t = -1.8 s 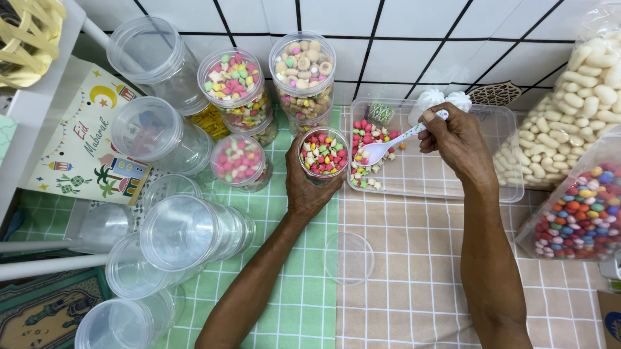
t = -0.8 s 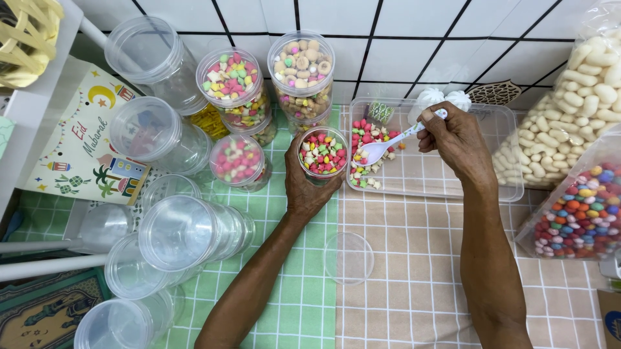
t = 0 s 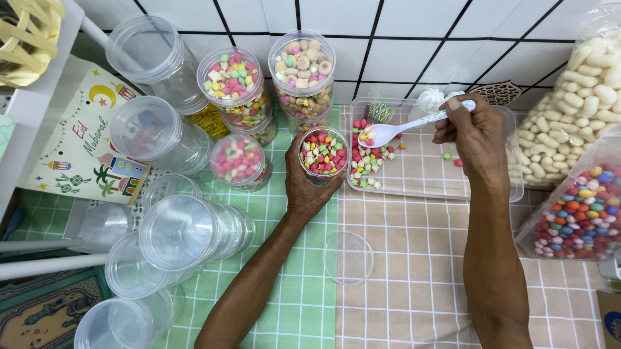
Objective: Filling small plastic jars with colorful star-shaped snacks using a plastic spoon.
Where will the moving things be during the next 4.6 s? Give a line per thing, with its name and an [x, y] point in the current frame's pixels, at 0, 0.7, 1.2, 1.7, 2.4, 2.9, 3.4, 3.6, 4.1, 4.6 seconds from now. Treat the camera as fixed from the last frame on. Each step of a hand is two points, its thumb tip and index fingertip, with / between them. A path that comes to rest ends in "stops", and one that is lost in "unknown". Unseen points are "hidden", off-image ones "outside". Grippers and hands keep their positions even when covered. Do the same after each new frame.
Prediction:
white plastic spoon with patterned handle: [411, 124] [365, 140] [404, 124] [423, 159] [407, 159] [406, 159] [404, 159] stops
right hand: [454, 98]/[445, 105] [392, 139]/[386, 137] [451, 112]/[440, 114] [440, 125]/[437, 127] [430, 127]/[424, 131] [429, 127]/[422, 131] [428, 128]/[420, 131] [427, 128]/[419, 131] stops

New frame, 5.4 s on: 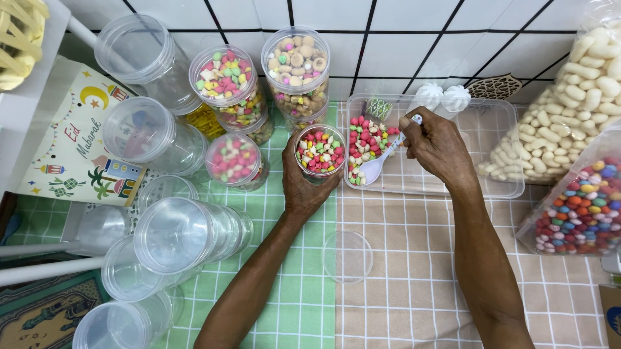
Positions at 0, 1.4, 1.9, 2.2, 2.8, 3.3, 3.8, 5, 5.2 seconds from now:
white plastic spoon with patterned handle: [387, 153] [403, 133] [409, 128] [399, 125] [427, 120] [415, 124] [407, 128] [411, 119] [390, 126]
right hand: [407, 120]/[401, 131] [430, 105]/[423, 113] [453, 96]/[442, 104] [449, 101]/[437, 108] [467, 104]/[465, 109] [444, 103]/[437, 107] [429, 105]/[423, 111] [457, 95]/[446, 103] [439, 108]/[429, 113]

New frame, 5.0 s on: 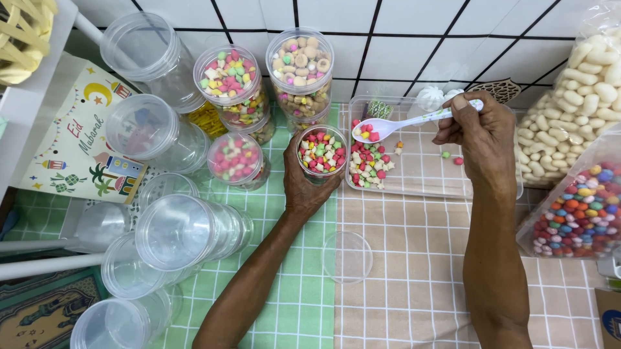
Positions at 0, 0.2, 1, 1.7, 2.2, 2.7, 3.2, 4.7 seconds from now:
white plastic spoon with patterned handle: [411, 121] [391, 128] [422, 127] [402, 131] [403, 129] [409, 125] [417, 122] [361, 140]
right hand: [457, 98]/[447, 106] [440, 110]/[430, 115] [451, 105]/[444, 115] [430, 107]/[424, 113] [439, 103]/[432, 109] [449, 100]/[442, 105] [460, 98]/[450, 107] [390, 138]/[383, 136]

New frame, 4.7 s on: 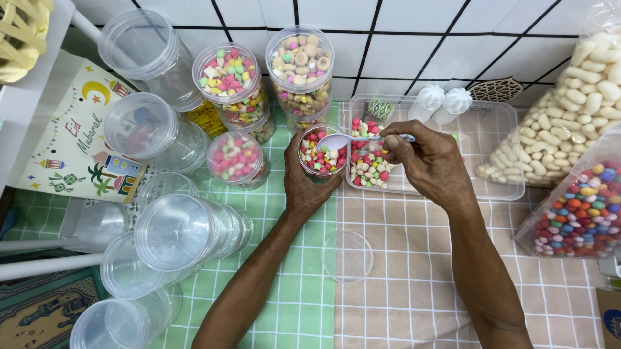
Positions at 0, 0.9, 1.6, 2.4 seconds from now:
white plastic spoon with patterned handle: [361, 139] [424, 141] [400, 147] [402, 144]
right hand: [390, 136]/[384, 135] [448, 115]/[444, 124] [423, 120]/[418, 124] [430, 116]/[425, 120]

